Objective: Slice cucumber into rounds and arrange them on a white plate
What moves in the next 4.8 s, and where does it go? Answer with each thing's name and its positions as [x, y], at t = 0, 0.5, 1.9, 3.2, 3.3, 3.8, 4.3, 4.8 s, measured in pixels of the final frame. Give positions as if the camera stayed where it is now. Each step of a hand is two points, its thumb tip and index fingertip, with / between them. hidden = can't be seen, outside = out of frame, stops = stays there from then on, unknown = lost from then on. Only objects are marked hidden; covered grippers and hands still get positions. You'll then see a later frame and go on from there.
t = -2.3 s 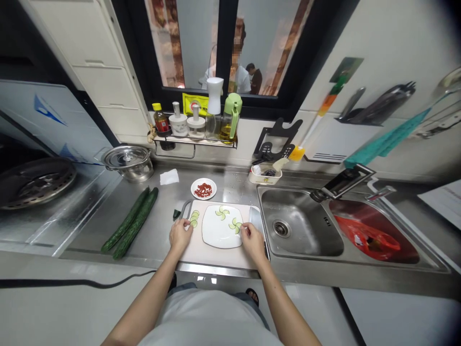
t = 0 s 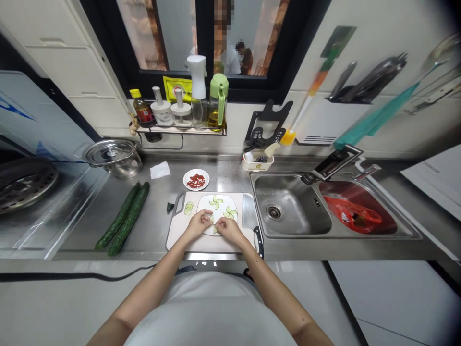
left hand: [213, 222]/[212, 214] [211, 223]/[214, 215] [212, 223]/[215, 221] [211, 224]/[215, 221] [210, 223]/[214, 220] [190, 218]/[193, 215] [207, 229]/[215, 225] [207, 229]/[215, 224]

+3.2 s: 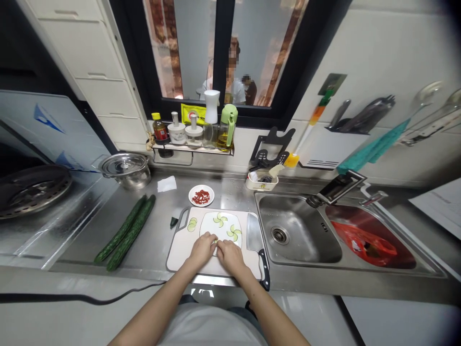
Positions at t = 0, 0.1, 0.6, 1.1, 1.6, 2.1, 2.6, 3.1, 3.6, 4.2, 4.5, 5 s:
thin cucumber slice: [191, 228] [191, 228] [191, 228] [191, 228] [191, 228] [191, 228] [191, 225] [200, 224] [213, 227] [217, 220] [216, 224] [215, 225]
left hand: [214, 243]/[217, 240] [213, 242]/[217, 239] [193, 235]/[195, 232] [209, 248]/[218, 244] [209, 248]/[217, 244] [188, 229]/[186, 224] [189, 229]/[188, 225] [197, 223]/[195, 219] [212, 229]/[209, 218] [214, 222]/[215, 217] [216, 223]/[211, 212] [216, 225]/[212, 213]
right hand: [221, 248]/[218, 246] [221, 247]/[218, 246] [218, 248]/[219, 248] [217, 250]/[218, 249] [218, 249]/[218, 248] [225, 243]/[223, 245] [228, 243]/[225, 246] [225, 235]/[222, 234] [215, 226]/[212, 226] [220, 226]/[215, 224] [220, 228]/[217, 227] [219, 228]/[218, 230]

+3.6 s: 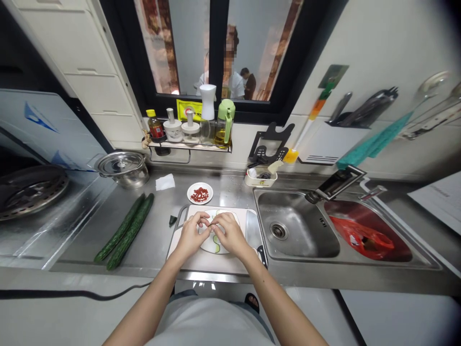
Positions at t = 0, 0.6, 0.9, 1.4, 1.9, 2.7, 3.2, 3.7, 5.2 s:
thin cucumber slice: [210, 226] [215, 220] [214, 224] [213, 225] [214, 230] [216, 238] [216, 241] stops
left hand: [211, 227]/[207, 217] [212, 221]/[213, 215] [214, 223]/[209, 211] [214, 224]/[210, 212] [213, 230]/[209, 219] [213, 240]/[215, 236] [213, 242]/[216, 241] [213, 242]/[214, 243] [218, 249]/[217, 246]
right hand: [213, 225]/[210, 225] [218, 225]/[213, 224] [218, 227]/[214, 227] [217, 227]/[216, 229] [216, 231]/[216, 234] [221, 238]/[218, 239] [220, 240]/[219, 242] stops

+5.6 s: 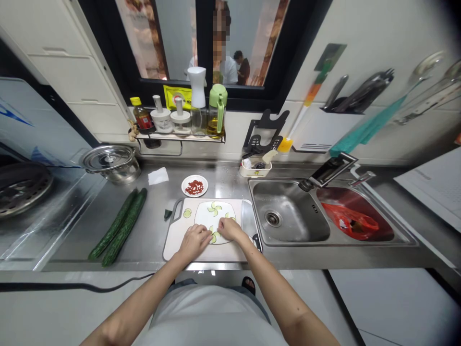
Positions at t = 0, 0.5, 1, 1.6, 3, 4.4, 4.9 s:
thin cucumber slice: [187, 213] [187, 213] [187, 213] [187, 213] [186, 214] [205, 210] [204, 207]
left hand: [211, 237]/[212, 234] [214, 239]/[213, 236] [213, 239]/[213, 236] [207, 232]/[209, 228] [185, 214]/[184, 213] [202, 211]/[203, 206] [204, 210]/[199, 199]
right hand: [220, 228]/[219, 228] [219, 230]/[220, 229] [220, 231]/[222, 229] [228, 221]/[230, 224] [227, 228]/[226, 231] [213, 215]/[206, 213] [210, 214]/[205, 213]

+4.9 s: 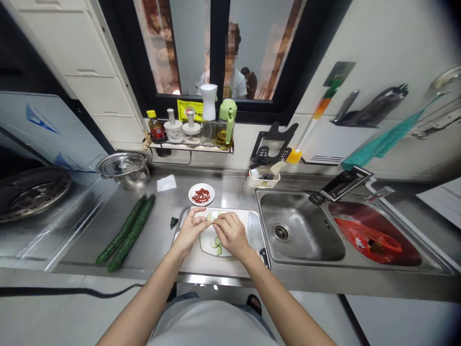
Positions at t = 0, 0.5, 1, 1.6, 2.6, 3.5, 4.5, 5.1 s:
left hand: [211, 221]/[206, 209] [209, 218]/[205, 206] [209, 222]/[207, 212] [207, 226]/[207, 218] [205, 226]/[207, 221] stops

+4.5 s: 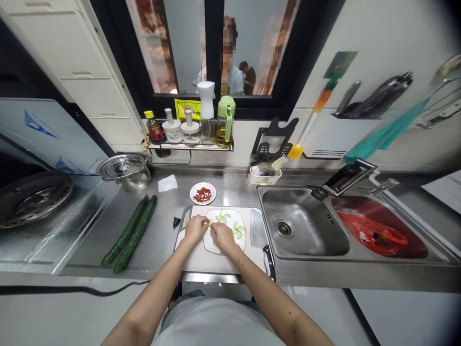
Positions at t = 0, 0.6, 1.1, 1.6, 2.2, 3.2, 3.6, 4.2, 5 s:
thin cucumber slice: hidden hidden [197, 219] [196, 219] [212, 213] [216, 216] [215, 216] [213, 216] [211, 225]
left hand: [207, 224]/[209, 222] [207, 224]/[210, 222] [191, 220]/[191, 218] [196, 218]/[194, 218] [213, 213]/[209, 208] [214, 212]/[218, 218] [213, 214]/[215, 213] [213, 216]/[209, 210] [208, 226]/[207, 224]
right hand: [213, 229]/[212, 228] [213, 229]/[212, 226] [241, 222]/[238, 219] [239, 227]/[237, 225] [224, 211]/[222, 206] [220, 210]/[219, 213] [218, 212]/[218, 215] [214, 215]/[214, 217] [215, 223]/[213, 224]

